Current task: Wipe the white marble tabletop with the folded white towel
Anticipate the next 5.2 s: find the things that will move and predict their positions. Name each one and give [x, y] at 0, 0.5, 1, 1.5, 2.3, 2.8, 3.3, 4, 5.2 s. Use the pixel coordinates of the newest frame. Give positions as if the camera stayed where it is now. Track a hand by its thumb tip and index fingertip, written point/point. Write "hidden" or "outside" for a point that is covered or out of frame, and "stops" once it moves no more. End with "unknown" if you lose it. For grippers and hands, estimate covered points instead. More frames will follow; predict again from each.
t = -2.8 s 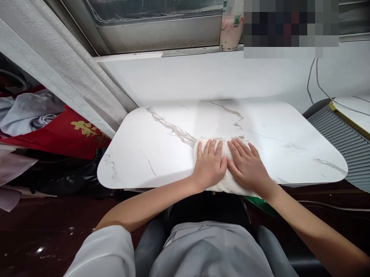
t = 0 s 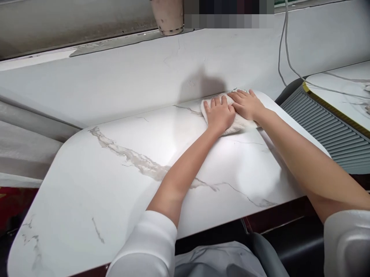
folded white towel: [232, 113] [243, 107] [270, 161] [287, 160] [245, 105] [250, 124] [244, 179] [212, 131] [206, 201]
left hand: [228, 105]/[225, 97] [239, 97]/[235, 91] [271, 147]/[259, 129] [288, 148]/[276, 128] [241, 96]/[240, 88] [248, 116]/[242, 105] [246, 176]/[239, 152] [208, 118]/[208, 111] [200, 190]/[198, 167]
right hand: [232, 103]/[227, 95] [243, 97]/[237, 89] [272, 145]/[263, 127] [291, 144]/[280, 128] [246, 94]/[241, 86] [251, 115]/[246, 103] [249, 171]/[243, 148] [214, 120]/[211, 110] [206, 191]/[201, 165]

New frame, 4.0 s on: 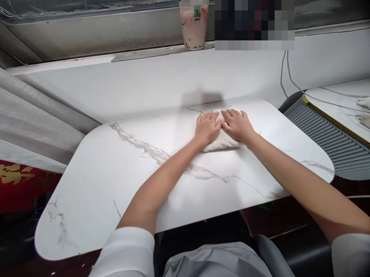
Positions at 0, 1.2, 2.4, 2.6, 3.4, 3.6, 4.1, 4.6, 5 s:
folded white towel: [221, 132] [218, 190] [172, 124] [173, 123] [161, 190] [160, 197] [140, 158] [134, 133] [132, 140]
left hand: [219, 119]/[219, 113] [213, 180]/[210, 161] [168, 114]/[170, 109] [168, 114]/[170, 109] [157, 176]/[159, 160] [155, 188]/[158, 169] [134, 149]/[138, 139] [127, 125]/[132, 118] [124, 133]/[131, 125]
right hand: [224, 122]/[220, 113] [219, 181]/[213, 159] [172, 115]/[173, 109] [172, 115]/[173, 108] [160, 182]/[161, 160] [158, 194]/[158, 169] [138, 151]/[137, 137] [131, 125]/[132, 117] [129, 136]/[129, 124]

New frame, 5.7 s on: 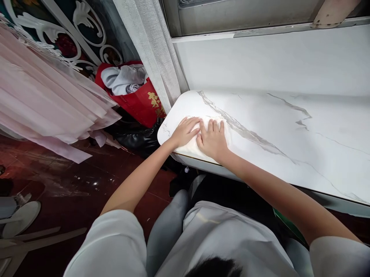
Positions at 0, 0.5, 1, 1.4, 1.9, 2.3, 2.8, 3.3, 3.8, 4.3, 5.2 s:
folded white towel: [198, 139] [194, 124] [194, 103] [194, 103] [185, 128] [183, 140] [198, 114] [210, 102] [211, 117] [223, 145] [245, 109]
left hand: [198, 129]/[202, 121] [193, 115]/[197, 110] [193, 95]/[196, 92] [193, 97]/[196, 93] [184, 119]/[187, 113] [182, 132]/[185, 124] [197, 106]/[200, 101] [210, 94]/[212, 89] [212, 109]/[214, 103] [222, 135]/[224, 125] [246, 100]/[247, 95]
right hand: [199, 134]/[201, 121] [197, 117]/[196, 109] [195, 97]/[196, 93] [194, 98]/[195, 93] [185, 123]/[188, 112] [182, 136]/[185, 123] [199, 107]/[199, 100] [211, 95]/[211, 89] [214, 112]/[215, 103] [225, 139]/[225, 126] [249, 102]/[248, 94]

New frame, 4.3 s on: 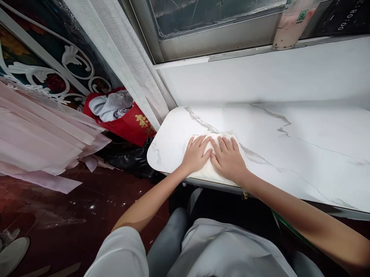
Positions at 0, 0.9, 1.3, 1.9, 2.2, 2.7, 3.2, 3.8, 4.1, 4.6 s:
folded white towel: [212, 158] [230, 120] [232, 114] [244, 139] [259, 166] [265, 151] [271, 119] [275, 124] [284, 152] [303, 174]
left hand: [209, 149]/[211, 139] [229, 112]/[230, 106] [231, 105]/[232, 101] [244, 129]/[243, 121] [264, 157]/[261, 143] [268, 139]/[266, 129] [272, 108]/[270, 103] [276, 116]/[273, 109] [288, 141]/[284, 129] [309, 163]/[303, 148]
right hand: [212, 153]/[211, 140] [232, 113]/[230, 106] [235, 107]/[232, 101] [248, 132]/[245, 121] [265, 162]/[262, 142] [268, 142]/[267, 130] [275, 109]/[270, 102] [281, 117]/[276, 110] [292, 144]/[286, 131] [313, 166]/[306, 149]

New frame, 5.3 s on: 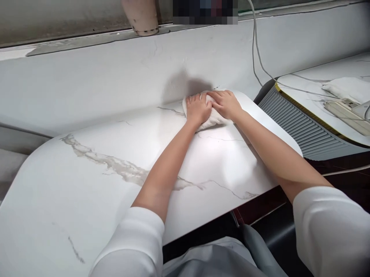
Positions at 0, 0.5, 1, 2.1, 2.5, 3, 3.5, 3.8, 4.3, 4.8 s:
folded white towel: [210, 112] [211, 111] [228, 142] [237, 113] [235, 104] [261, 136] [258, 170] [245, 159] [209, 114] [204, 115]
left hand: [208, 101]/[207, 95] [209, 101]/[206, 94] [229, 133]/[223, 120] [234, 105]/[233, 97] [233, 96]/[230, 89] [259, 127]/[254, 116] [256, 164]/[250, 145] [242, 149]/[238, 133] [206, 105]/[207, 98] [200, 106]/[200, 99]
right hand: [211, 101]/[206, 94] [212, 101]/[208, 94] [231, 135]/[226, 121] [237, 105]/[231, 96] [236, 96]/[231, 88] [263, 130]/[257, 115] [259, 165]/[252, 144] [246, 150]/[240, 132] [210, 107]/[207, 97] [204, 108]/[203, 97]

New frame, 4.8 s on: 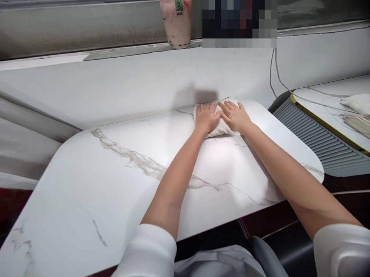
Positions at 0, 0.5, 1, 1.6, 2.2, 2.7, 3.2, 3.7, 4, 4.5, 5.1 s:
folded white towel: [220, 120] [222, 171] [207, 170] [186, 124] [186, 143] [176, 214] [157, 185] [136, 138] [134, 134] [136, 158] [124, 226]
left hand: [218, 112]/[218, 105] [222, 163]/[220, 146] [203, 159]/[202, 144] [180, 115]/[182, 108] [180, 135]/[180, 125] [167, 207]/[168, 182] [146, 179]/[149, 161] [126, 129]/[131, 122] [126, 125]/[131, 118] [127, 154]/[131, 142] [112, 221]/[118, 194]
right hand: [221, 113]/[219, 104] [225, 165]/[221, 145] [207, 160]/[203, 143] [185, 116]/[184, 108] [185, 137]/[183, 124] [171, 211]/[168, 183] [152, 182]/[149, 161] [131, 130]/[132, 121] [131, 127]/[131, 118] [131, 156]/[130, 140] [114, 229]/[114, 196]

